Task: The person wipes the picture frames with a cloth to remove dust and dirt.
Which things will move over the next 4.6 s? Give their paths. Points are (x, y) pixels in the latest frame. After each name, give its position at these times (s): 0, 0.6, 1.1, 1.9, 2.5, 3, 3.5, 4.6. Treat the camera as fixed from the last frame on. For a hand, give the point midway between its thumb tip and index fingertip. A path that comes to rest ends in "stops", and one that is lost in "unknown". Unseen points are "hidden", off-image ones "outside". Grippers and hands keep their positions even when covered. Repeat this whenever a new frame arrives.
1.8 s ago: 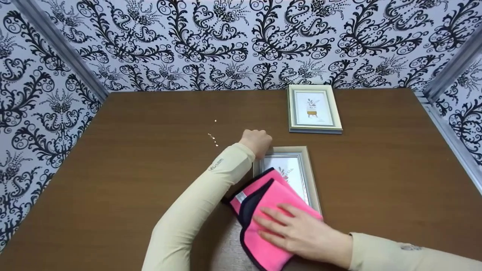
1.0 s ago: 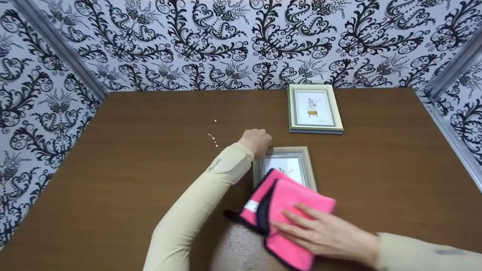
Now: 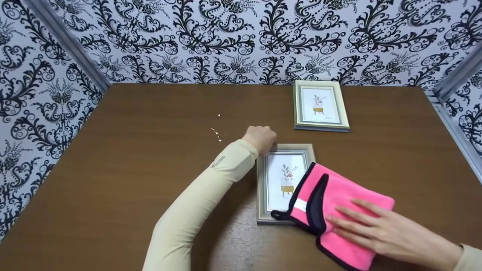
pink cloth with black trim: (337, 214) (287, 206) (277, 172) (273, 195) (274, 177) (277, 207) (268, 175) (266, 172)
right hand: (345, 234) (289, 226) (270, 186) (273, 208) (270, 189) (277, 219) (258, 184) (256, 189)

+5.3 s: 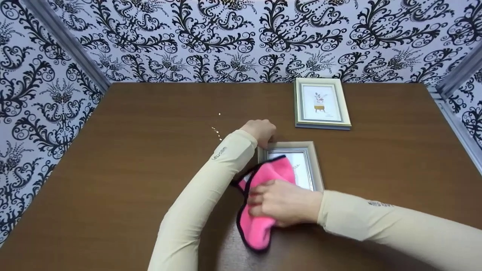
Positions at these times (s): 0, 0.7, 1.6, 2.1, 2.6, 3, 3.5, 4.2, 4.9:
pink cloth with black trim: (267, 199) (268, 209) (275, 138) (269, 141) (274, 154) (272, 142) (269, 143) (260, 156) (262, 153)
left hand: (267, 145) (266, 147) (239, 169) (269, 206) (271, 211) (269, 215) stops
right hand: (261, 216) (265, 225) (278, 145) (268, 150) (273, 167) (269, 155) (265, 154) (260, 171) (261, 169)

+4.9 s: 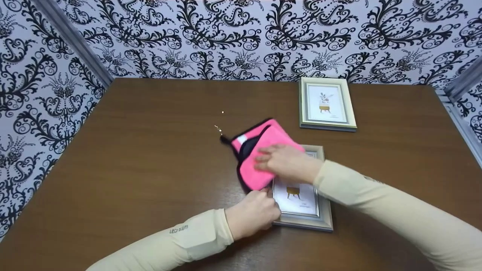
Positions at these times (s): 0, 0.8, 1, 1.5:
pink cloth with black trim: (265, 154) (269, 161) (273, 160) (340, 130)
beige picture frame with plant print: (294, 186) (295, 186) (295, 186) (274, 171)
left hand: (270, 218) (270, 218) (269, 219) (253, 205)
right hand: (264, 169) (271, 179) (284, 170) (345, 125)

